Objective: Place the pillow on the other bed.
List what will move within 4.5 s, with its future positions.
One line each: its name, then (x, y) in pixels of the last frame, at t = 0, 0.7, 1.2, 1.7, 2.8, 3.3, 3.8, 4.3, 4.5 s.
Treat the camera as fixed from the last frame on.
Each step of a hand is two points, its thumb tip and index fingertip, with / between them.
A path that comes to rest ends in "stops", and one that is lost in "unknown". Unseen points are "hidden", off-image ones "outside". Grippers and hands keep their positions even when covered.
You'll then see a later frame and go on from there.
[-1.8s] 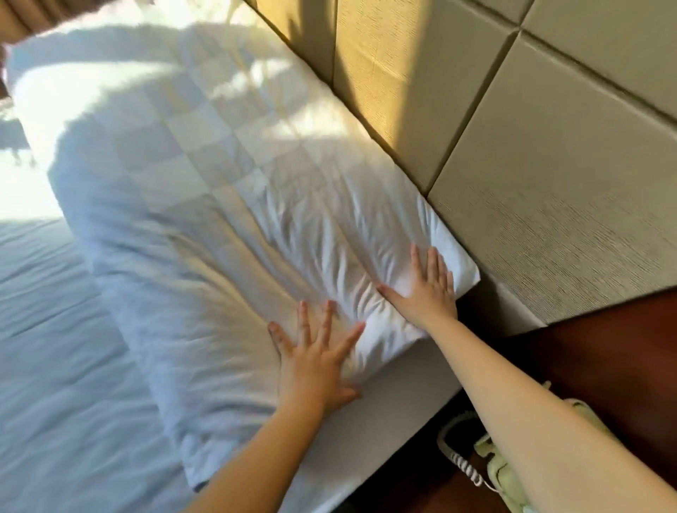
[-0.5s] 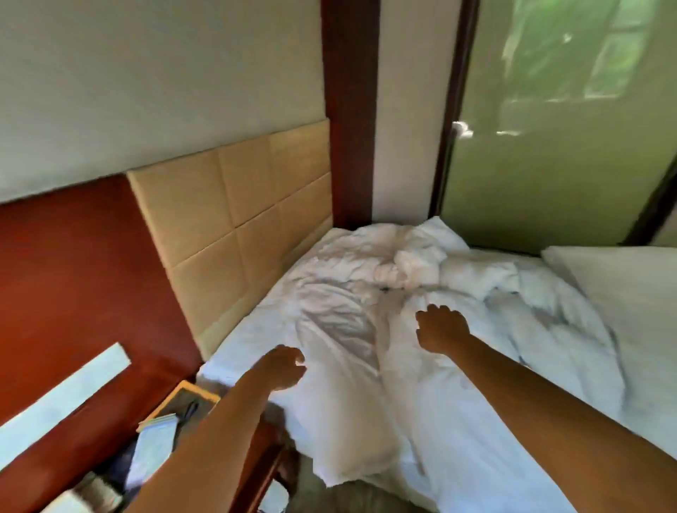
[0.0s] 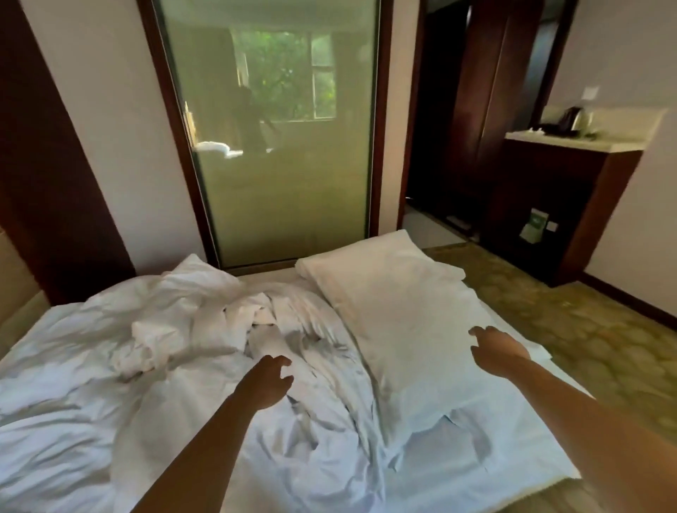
white pillow: (407, 323) (407, 323) (407, 323) (399, 316) (425, 342) (406, 499) outside hidden hidden
left hand: (291, 373)/(289, 359) (342, 279)/(341, 273) (396, 281)/(388, 275) (372, 292)/(342, 290) (392, 321)/(359, 328) outside unknown
right hand: (473, 340)/(469, 325) (436, 260)/(438, 245) (447, 258)/(446, 243) (414, 292)/(417, 266) (438, 285)/(434, 288) (378, 366)/(364, 365) outside unknown

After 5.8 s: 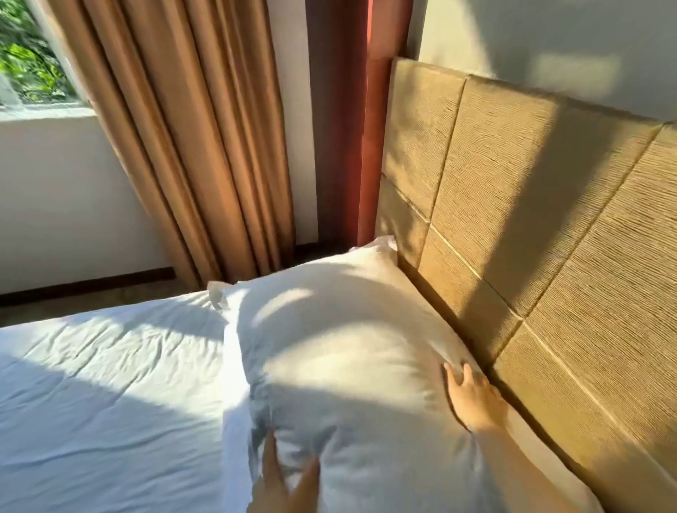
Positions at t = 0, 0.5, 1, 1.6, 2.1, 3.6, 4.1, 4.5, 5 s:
white pillow: (365, 407) (379, 413) (390, 455) (369, 488) (369, 488) (330, 359) (347, 373) (366, 437) (362, 432)
right hand: (448, 364)/(463, 362) (497, 375)/(497, 408) (554, 507)/outside outside/(572, 479) (431, 434)/(436, 393) (378, 261)/(388, 264) (381, 313)/(386, 299) (503, 462)/(500, 461) outside/(444, 461)

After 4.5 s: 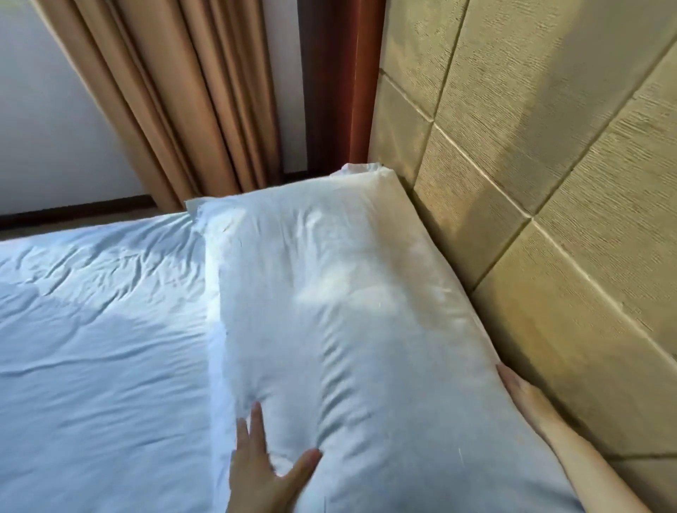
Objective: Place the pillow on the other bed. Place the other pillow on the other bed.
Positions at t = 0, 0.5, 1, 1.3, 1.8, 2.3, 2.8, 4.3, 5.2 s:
white pillow: (354, 344) (351, 352) (347, 377) stops
left hand: (319, 467)/(250, 399) (362, 509)/(352, 437) (309, 504)/(304, 441) outside outside outside outside unknown
right hand: (492, 362)/(488, 363) (421, 403)/(435, 357) (532, 493)/(566, 438) outside/(491, 490) outside outside unknown

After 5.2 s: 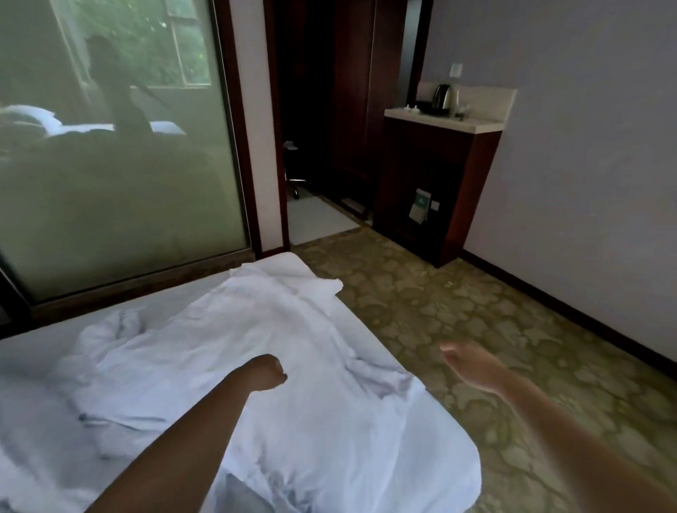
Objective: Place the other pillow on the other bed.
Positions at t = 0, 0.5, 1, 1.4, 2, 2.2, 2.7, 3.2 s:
white pillow: (291, 381) (291, 381) (291, 381) (291, 381) (281, 369) (287, 371) (286, 396) hidden
left hand: (284, 371)/(276, 383) (274, 362)/(268, 362) (236, 365)/(212, 352) (247, 353)/(216, 363) (254, 373)/(213, 390) (260, 375)/(220, 386) (235, 403)/(187, 402) unknown
right hand: (443, 349)/(439, 348) (409, 310)/(406, 305) (324, 305)/(312, 286) (284, 328)/(276, 319) (289, 329)/(291, 300) (295, 324)/(294, 302) (288, 321)/(283, 304) outside

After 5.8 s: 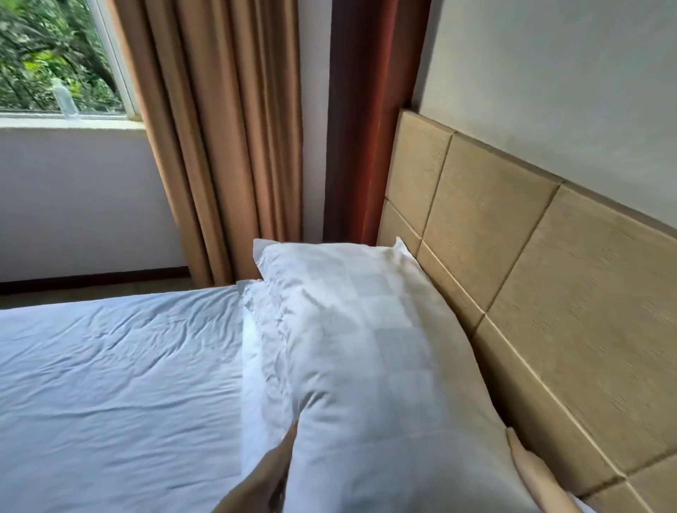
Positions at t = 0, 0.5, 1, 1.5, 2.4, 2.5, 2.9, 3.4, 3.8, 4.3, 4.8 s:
white pillow: hidden (375, 408) (366, 443) (361, 414) (362, 407) (363, 402) (360, 365) (350, 341) (348, 342) (351, 345) (341, 361)

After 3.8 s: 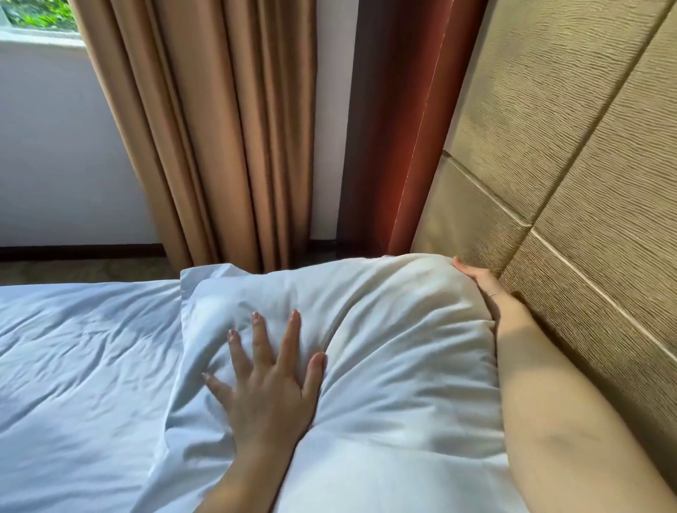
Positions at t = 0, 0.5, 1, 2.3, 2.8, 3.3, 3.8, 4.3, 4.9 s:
white pillow: (365, 423) (370, 434) (346, 472) hidden outside outside outside outside hidden
left hand: (318, 354)/(294, 314) (312, 326)/(288, 294) (212, 375)/(210, 389) unknown
right hand: (445, 259)/(432, 273) (419, 263)/(425, 268) (416, 317)/(429, 296) unknown

